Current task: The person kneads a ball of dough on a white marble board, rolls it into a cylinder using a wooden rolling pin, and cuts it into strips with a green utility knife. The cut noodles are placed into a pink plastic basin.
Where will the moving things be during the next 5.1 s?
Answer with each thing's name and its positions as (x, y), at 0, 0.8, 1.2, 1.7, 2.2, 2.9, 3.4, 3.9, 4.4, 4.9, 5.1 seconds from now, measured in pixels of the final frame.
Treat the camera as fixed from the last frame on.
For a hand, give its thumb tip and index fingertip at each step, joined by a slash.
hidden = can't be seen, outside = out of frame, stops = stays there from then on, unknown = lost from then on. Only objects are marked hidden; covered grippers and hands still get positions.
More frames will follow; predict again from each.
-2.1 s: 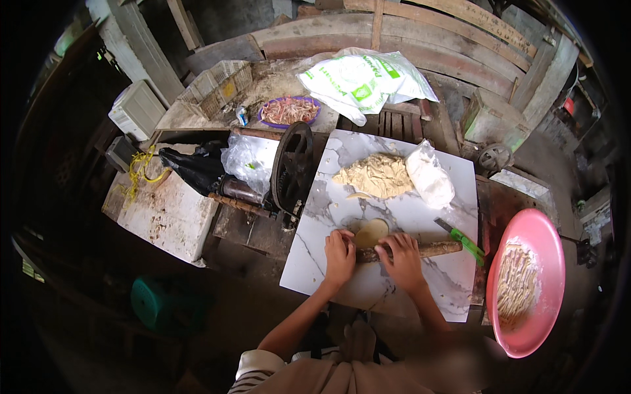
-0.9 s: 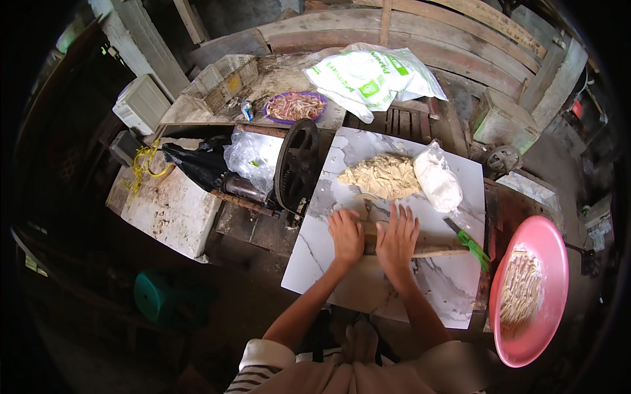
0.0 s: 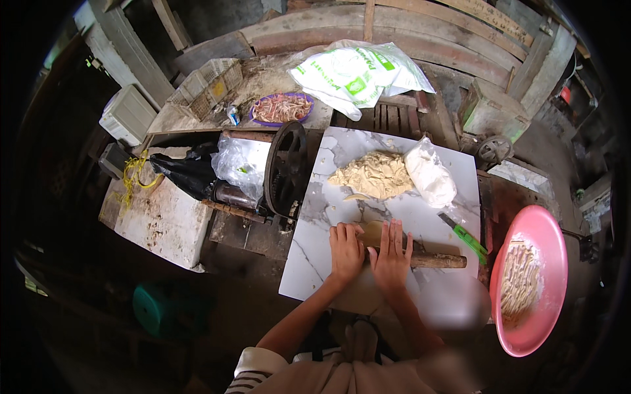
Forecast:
wooden rolling pin: (408, 259) (410, 249) (410, 246) (410, 242) (411, 236) (410, 264) (417, 257) (416, 246) (413, 248) (406, 264) (404, 257)
left hand: (358, 237)/(358, 228) (361, 213)/(359, 203) (360, 207)/(359, 199) (359, 204)/(359, 197) (357, 199)/(358, 194) (362, 266)/(359, 256) (365, 231)/(364, 222) (366, 213)/(366, 207) (359, 241)/(359, 240) (350, 255)/(349, 251) (349, 232)/(348, 228)
right hand: (372, 242)/(387, 220) (374, 218)/(388, 197) (374, 214)/(391, 195) (374, 209)/(390, 188) (373, 201)/(388, 179) (388, 275)/(393, 254) (382, 239)/(395, 223) (384, 221)/(395, 214) (379, 241)/(388, 239) (372, 255)/(378, 252) (371, 235)/(378, 232)

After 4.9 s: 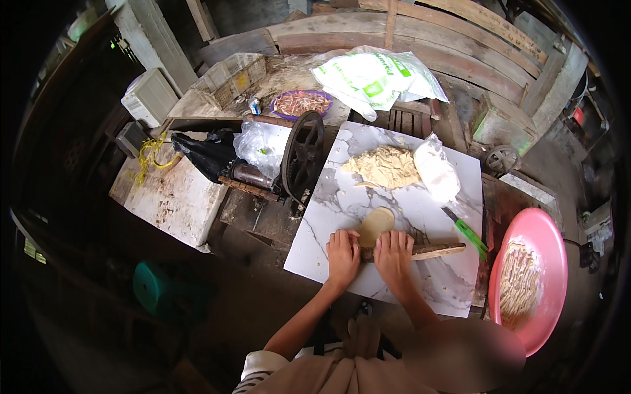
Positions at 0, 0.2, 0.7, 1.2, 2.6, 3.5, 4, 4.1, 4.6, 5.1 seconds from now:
wooden rolling pin: (408, 252) (407, 245) (409, 253) (408, 257) (410, 254) (411, 256) (411, 259) (411, 262) (411, 265) (412, 256)
left hand: (355, 239)/(355, 235) (357, 217)/(356, 214) (357, 232)/(358, 223) (361, 239)/(360, 234) (360, 233)/(363, 222) unknown
right hand: (377, 240)/(383, 238) (377, 221)/(384, 218) (375, 234)/(381, 221) (368, 245)/(380, 225) (377, 232)/(393, 215) (375, 239)/(390, 221) (373, 247)/(390, 225) (371, 251)/(390, 229) (366, 262)/(386, 236) (379, 260)/(386, 240)

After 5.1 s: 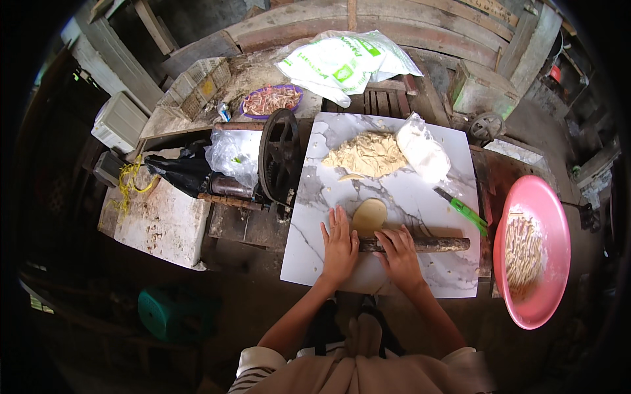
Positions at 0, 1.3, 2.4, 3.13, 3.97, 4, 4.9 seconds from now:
wooden rolling pin: (410, 244) (412, 214) (414, 212) (415, 210) (461, 240) (455, 235) (455, 235)
green utility knife: (461, 207) (461, 207) (461, 207) (461, 207) (461, 207) (464, 210) (450, 191)
left hand: (352, 234)/(341, 209) (358, 173)/(340, 154) (367, 166)/(353, 144) (373, 212)/(378, 191) (433, 208)/(439, 195) (438, 208)/(444, 196) (437, 182)/(442, 163)
right hand: (377, 253)/(381, 232) (372, 182)/(385, 163) (379, 175)/(394, 158) (393, 205)/(399, 186) (453, 229)/(462, 218) (454, 225)/(463, 214) (447, 200)/(453, 193)

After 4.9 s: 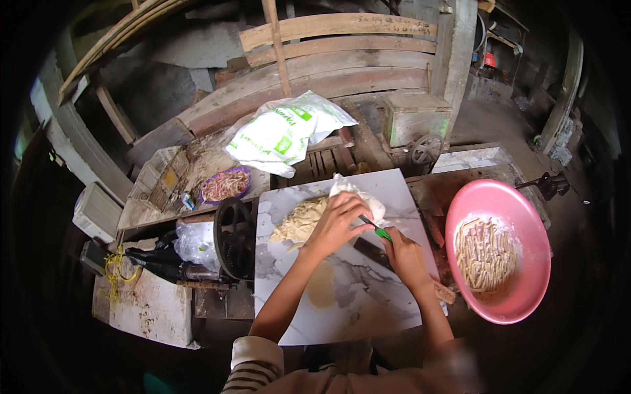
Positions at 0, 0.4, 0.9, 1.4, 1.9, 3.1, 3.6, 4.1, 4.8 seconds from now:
green utility knife: (385, 234) (372, 283) (376, 268) (362, 266) (359, 265) (389, 266) (370, 273) (368, 272) (364, 269)
small dough end scrap: hidden hidden hidden hidden hidden hidden (326, 260) (328, 235) hidden
left hand: (369, 231)/(368, 213) (311, 285)/(308, 263) (328, 299)/(315, 272) (326, 297)/(312, 273) (327, 295)/(315, 273) (323, 282)/(314, 267) (329, 265)/(324, 256) (321, 238)/(316, 233) (321, 273)/(323, 257)
right hand: (385, 242)/(389, 234) (361, 275)/(358, 266) (355, 271)/(354, 262) (342, 270)/(343, 266) (340, 269)/(340, 267) (366, 258)/(371, 255) (346, 260)/(349, 246) (330, 238)/(334, 235) (356, 268)/(360, 253)

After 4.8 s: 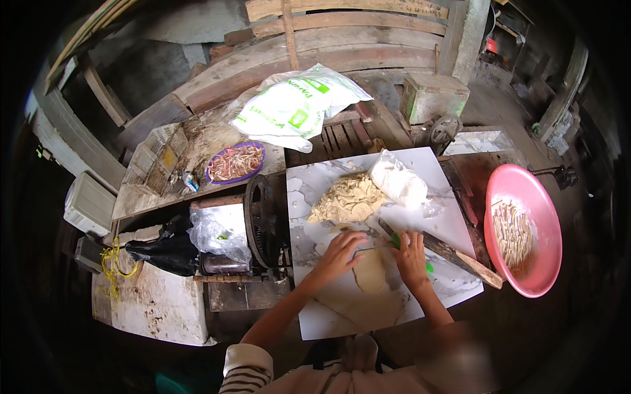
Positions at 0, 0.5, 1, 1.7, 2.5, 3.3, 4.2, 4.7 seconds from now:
green utility knife: (406, 248) (407, 267) (389, 282) (387, 287) (390, 307) (425, 283) (419, 272) (419, 272)
thin dough strip: hidden hidden hidden hidden hidden hidden (383, 254) (373, 242)
left hand: (361, 254)/(364, 238) (371, 271)/(373, 249) (372, 269)/(374, 249) (369, 270)/(374, 249) (371, 265)/(373, 247) (371, 257)/(371, 240) (377, 260)/(376, 253) (374, 243)/(370, 238)
right hand: (395, 248)/(400, 232) (403, 261)/(403, 232) (388, 283)/(387, 249) (386, 287)/(385, 256) (388, 309)/(391, 277) (412, 270)/(413, 258) (386, 253)/(387, 248) (372, 259)/(374, 246)

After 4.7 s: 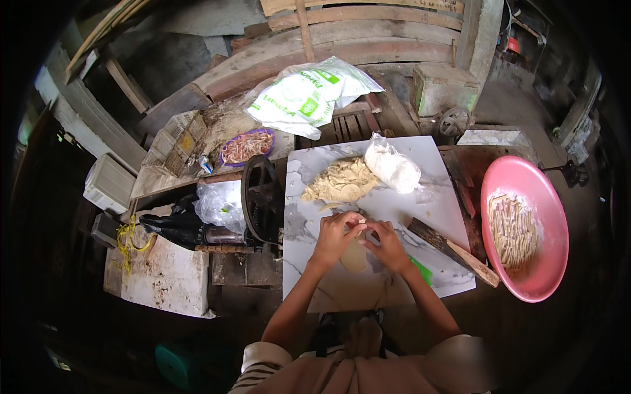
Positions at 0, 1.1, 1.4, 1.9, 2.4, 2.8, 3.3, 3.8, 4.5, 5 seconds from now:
green utility knife: (414, 264) (414, 264) (409, 260) (373, 256) (359, 257) (357, 255) (357, 257) (356, 262) (354, 277) (353, 296)
left hand: (362, 224)/(358, 219) (339, 225)/(339, 217) (343, 242)/(344, 229) (343, 254)/(346, 236) stops
right hand: (361, 241)/(364, 228) (391, 238)/(398, 219) (393, 254)/(400, 239) (373, 252)/(371, 227) (359, 259)/(358, 227) (358, 260)/(359, 229) (355, 259)/(357, 228) (355, 265)/(358, 234) (355, 281)/(357, 250) (353, 303)/(356, 271)

